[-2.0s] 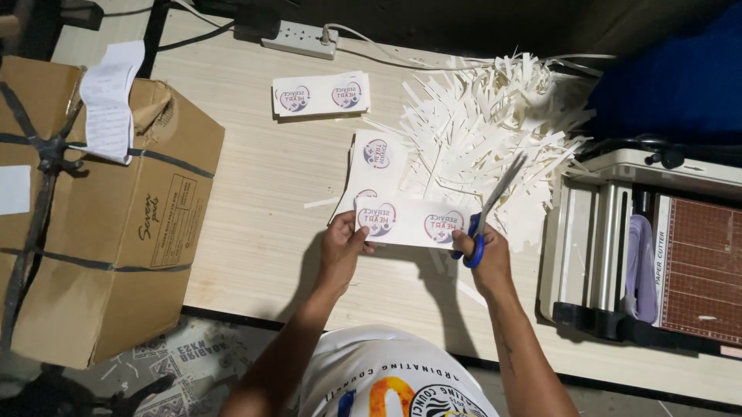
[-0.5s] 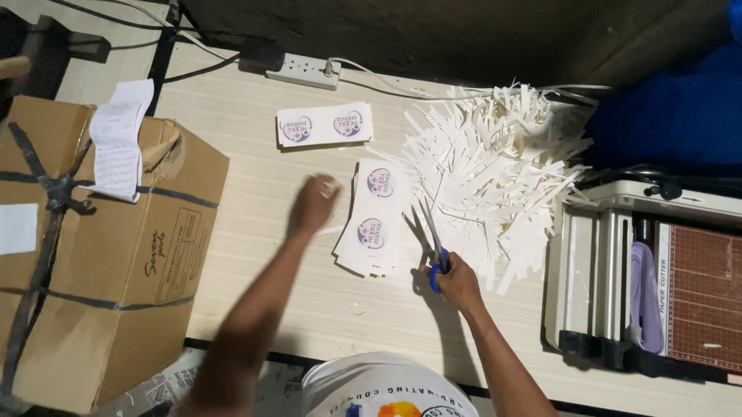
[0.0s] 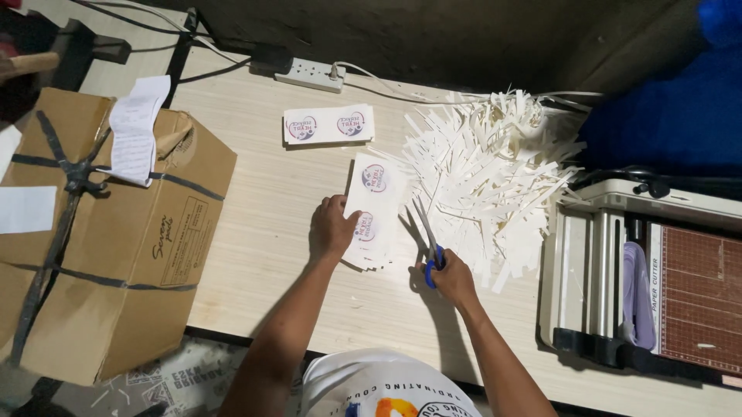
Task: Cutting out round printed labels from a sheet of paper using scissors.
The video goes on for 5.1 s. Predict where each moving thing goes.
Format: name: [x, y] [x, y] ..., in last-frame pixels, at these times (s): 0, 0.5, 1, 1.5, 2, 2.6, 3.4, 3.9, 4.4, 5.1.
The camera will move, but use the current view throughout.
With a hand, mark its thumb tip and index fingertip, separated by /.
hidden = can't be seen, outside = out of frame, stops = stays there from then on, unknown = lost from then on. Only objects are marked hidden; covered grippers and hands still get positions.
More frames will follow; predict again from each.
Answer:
blue-handled scissors: [431, 242] [442, 242] [455, 226] [422, 260] [415, 256] [419, 251] [431, 238] [436, 239] [469, 226] [417, 259]
paper sheet with two round labels: [370, 203] [362, 187] [370, 228] [347, 203] [346, 195] [345, 195] [360, 207] [366, 205] [419, 194] [375, 151]
left hand: [361, 215]/[345, 204] [360, 209]/[353, 203] [408, 249]/[400, 231] [397, 214]/[387, 204] [401, 205]/[395, 200] [404, 204]/[399, 199] [417, 222]/[413, 218] [420, 220]/[416, 216] [413, 240]/[415, 233] [387, 197]/[380, 183]
right hand: [416, 265]/[437, 271] [425, 250]/[423, 254] [426, 249]/[429, 244] [400, 289]/[404, 282] [394, 284]/[400, 282] [399, 277]/[406, 285] [409, 266]/[412, 270] [411, 264]/[419, 270] [436, 247]/[442, 248] [398, 288]/[405, 285]

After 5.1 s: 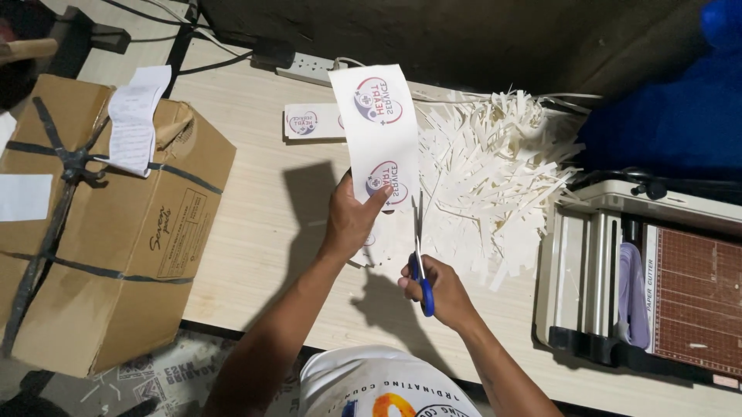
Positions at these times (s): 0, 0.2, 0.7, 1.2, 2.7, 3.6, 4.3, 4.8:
blue-handled scissors: [419, 253] [419, 248] [421, 245] [424, 240] [439, 223] [449, 210] [450, 208] [454, 206]
paper sheet with two round labels: [380, 141] [386, 141] [390, 143] [397, 154] [415, 174] [421, 184] [421, 186] [425, 195]
left hand: [391, 188]/[383, 175] [395, 191]/[387, 177] [399, 191]/[393, 176] [403, 200]/[394, 184] [412, 221]/[407, 204] [416, 229]/[408, 211] [421, 231]/[412, 212] [420, 240]/[415, 220]
right hand: [399, 281]/[406, 279] [400, 276]/[405, 274] [404, 271]/[407, 276] [403, 266]/[410, 273] [414, 246]/[416, 250] [423, 228]/[421, 231] [423, 224]/[424, 230] [427, 221]/[428, 226]

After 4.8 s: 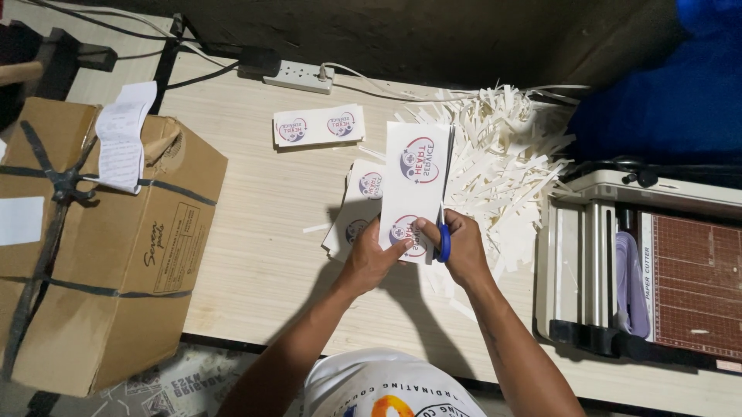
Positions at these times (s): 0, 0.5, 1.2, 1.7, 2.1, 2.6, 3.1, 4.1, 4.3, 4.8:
blue-handled scissors: [444, 204] [488, 189] [486, 198] [419, 244] [409, 248] [411, 244] [420, 234] [424, 234] [445, 225] [468, 213]
paper sheet with two round labels: [414, 195] [421, 213] [388, 208] [330, 198] [337, 196] [342, 195] [356, 204] [360, 208] [358, 204] [410, 185]
left hand: [411, 240]/[406, 220] [405, 246]/[405, 227] [381, 257]/[399, 224] [387, 202]/[386, 196] [394, 197]/[393, 197] [396, 196]/[396, 195] [409, 212]/[407, 214] [412, 219]/[406, 214] [409, 222]/[401, 221] [419, 235]/[411, 223]
right hand: [417, 220]/[419, 225] [457, 202]/[460, 201] [449, 222]/[455, 229] [396, 273]/[401, 268] [388, 276]/[396, 274] [392, 272]/[401, 278] [398, 262]/[404, 267] [402, 258]/[410, 269] [420, 245]/[421, 251] [433, 234]/[434, 231]

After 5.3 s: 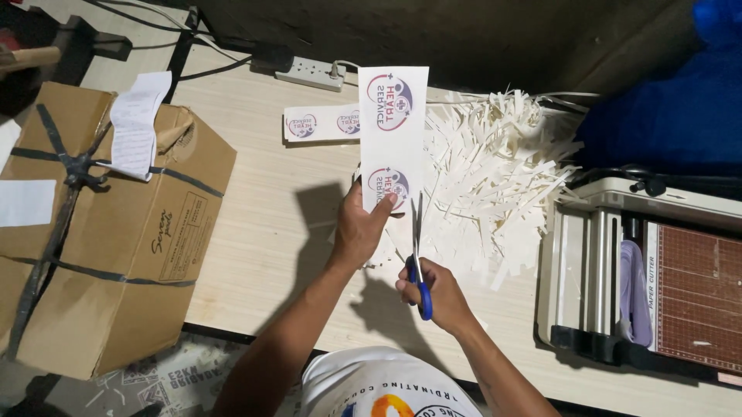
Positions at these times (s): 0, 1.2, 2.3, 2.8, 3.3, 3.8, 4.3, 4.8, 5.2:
blue-handled scissors: [417, 255] [431, 234] [438, 236] [433, 245] [429, 247] [431, 243] [434, 237] [441, 229] [446, 223]
paper sheet with two round labels: [391, 141] [419, 160] [422, 163] [413, 173] [407, 179] [404, 187] [409, 191] [416, 196] [419, 204]
left hand: [394, 197]/[389, 183] [414, 211]/[409, 193] [420, 270]/[409, 240] [379, 204]/[352, 175] [402, 194]/[385, 159] [401, 201]/[393, 175] [404, 203]/[398, 179] [411, 210]/[405, 179] [415, 216]/[407, 186]
right hand: [399, 283]/[402, 280] [407, 261]/[412, 266] [416, 256]/[421, 263] [412, 270]/[418, 275] [408, 272]/[415, 278] [406, 267]/[412, 271] [411, 259]/[414, 263] [418, 261]/[416, 251] [422, 247]/[416, 237]

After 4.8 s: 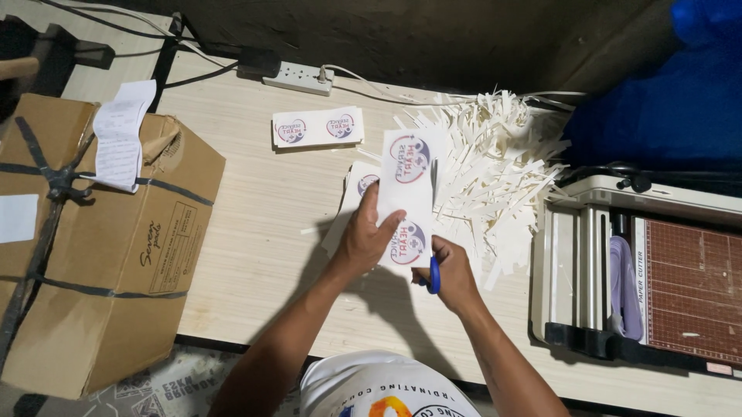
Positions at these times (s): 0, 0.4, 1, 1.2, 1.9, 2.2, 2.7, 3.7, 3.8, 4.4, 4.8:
blue-handled scissors: [434, 229] [438, 223] [440, 221] [443, 217] [480, 216] [494, 218] [455, 228] [432, 240] [432, 241] [431, 236] [444, 233]
paper sheet with two round labels: [408, 198] [411, 206] [412, 210] [414, 217] [409, 264] [415, 232] [357, 188] [316, 127] stops
paper sheet with two round labels: [361, 188] [361, 188] [361, 188] [361, 188] [361, 188] [361, 188] [361, 188] [361, 188] [361, 188] [357, 172] [351, 183]
left hand: [403, 212]/[396, 181] [407, 218]/[398, 188] [407, 222]/[401, 191] [410, 228]/[404, 197] [402, 268]/[404, 242] [371, 244]/[370, 228] [322, 200]/[320, 195] [328, 181]/[317, 174] [352, 201]/[339, 190] [354, 211]/[338, 197] [347, 207]/[343, 202]
right hand: [412, 262]/[410, 252] [415, 248]/[409, 238] [420, 246]/[412, 241] [424, 242]/[419, 244] [449, 239]/[455, 233] [459, 231]/[462, 235] [432, 240]/[437, 244] [421, 262]/[438, 266] [423, 265]/[437, 266] [421, 259]/[437, 264] [425, 248]/[433, 251]

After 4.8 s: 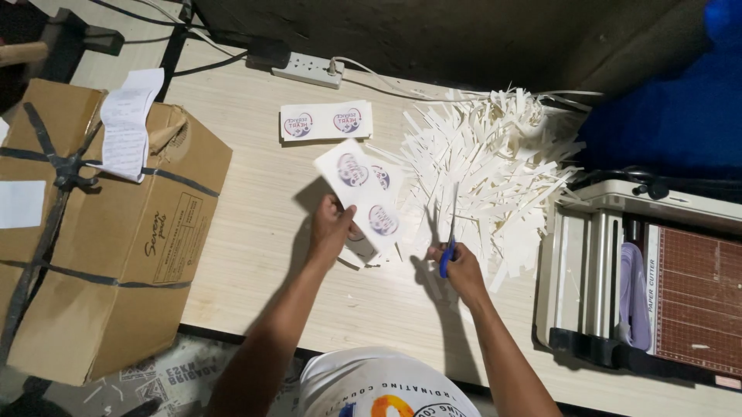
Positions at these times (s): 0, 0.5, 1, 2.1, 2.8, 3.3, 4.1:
blue-handled scissors: [450, 235] [455, 227] [442, 239] [449, 100] [465, 189] [421, 259] [425, 250]
paper sheet with two round labels: [365, 195] [372, 228] [352, 211] [387, 141] [361, 214] [344, 193] [349, 194]
left hand: [354, 207]/[349, 202] [394, 248]/[391, 237] [396, 230]/[390, 225] outside [414, 232]/[413, 210] [400, 199]/[398, 191] [406, 201]/[405, 194]
right hand: [430, 250]/[438, 254] [425, 249]/[431, 253] [415, 257]/[416, 250] [431, 133]/[437, 131] [433, 219]/[440, 217] [400, 286]/[407, 281] [404, 275]/[410, 281]

